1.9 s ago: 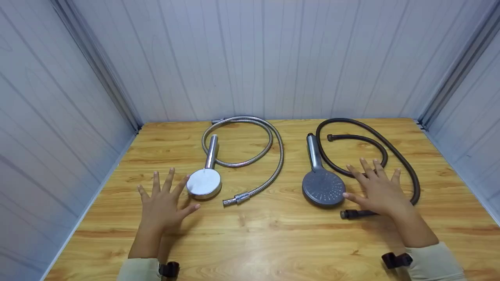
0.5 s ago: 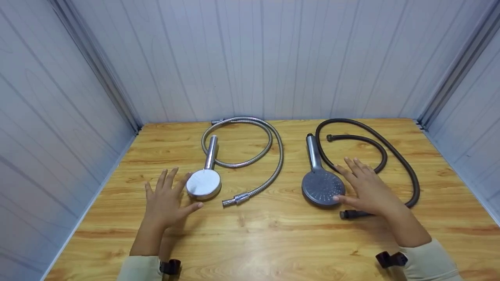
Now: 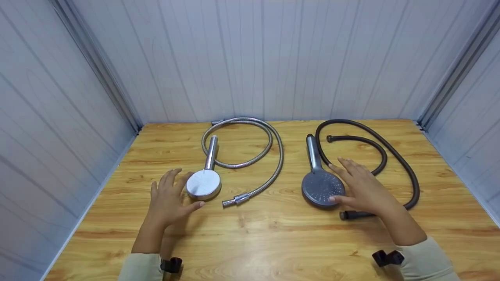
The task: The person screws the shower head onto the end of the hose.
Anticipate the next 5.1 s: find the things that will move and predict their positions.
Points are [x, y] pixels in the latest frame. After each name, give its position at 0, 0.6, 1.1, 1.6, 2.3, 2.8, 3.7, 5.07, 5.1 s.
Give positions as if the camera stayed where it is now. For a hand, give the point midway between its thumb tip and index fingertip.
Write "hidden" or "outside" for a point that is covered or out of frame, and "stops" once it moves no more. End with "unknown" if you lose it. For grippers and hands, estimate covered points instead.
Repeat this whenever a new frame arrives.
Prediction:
right hand: [327, 181] [320, 181] [316, 183] [310, 187] [297, 189] [290, 190] [274, 193] [259, 195] [260, 195]

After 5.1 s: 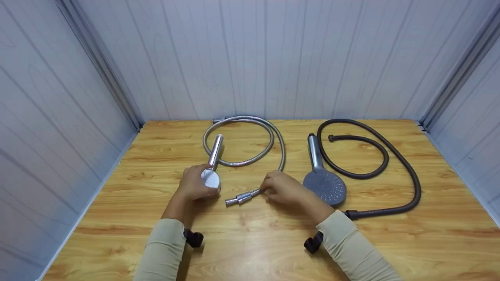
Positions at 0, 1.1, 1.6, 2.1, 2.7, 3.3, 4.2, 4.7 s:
chrome shower head with white face: [209, 176] [203, 185] [203, 186] [200, 187] [197, 188] stops
left hand: [213, 177] [208, 190] [207, 192] [214, 177] [216, 168] stops
right hand: [261, 194] [268, 193] [266, 192] [259, 194] [257, 197] [254, 198] [254, 195] [248, 196]

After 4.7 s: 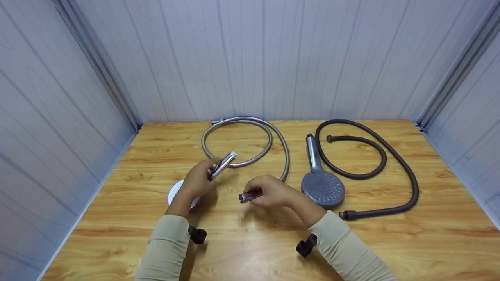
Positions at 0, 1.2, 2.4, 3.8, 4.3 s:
left hand: [216, 169] [220, 170] [223, 178] [231, 184] [232, 186]
right hand: [247, 197] [249, 194] [260, 183] stops

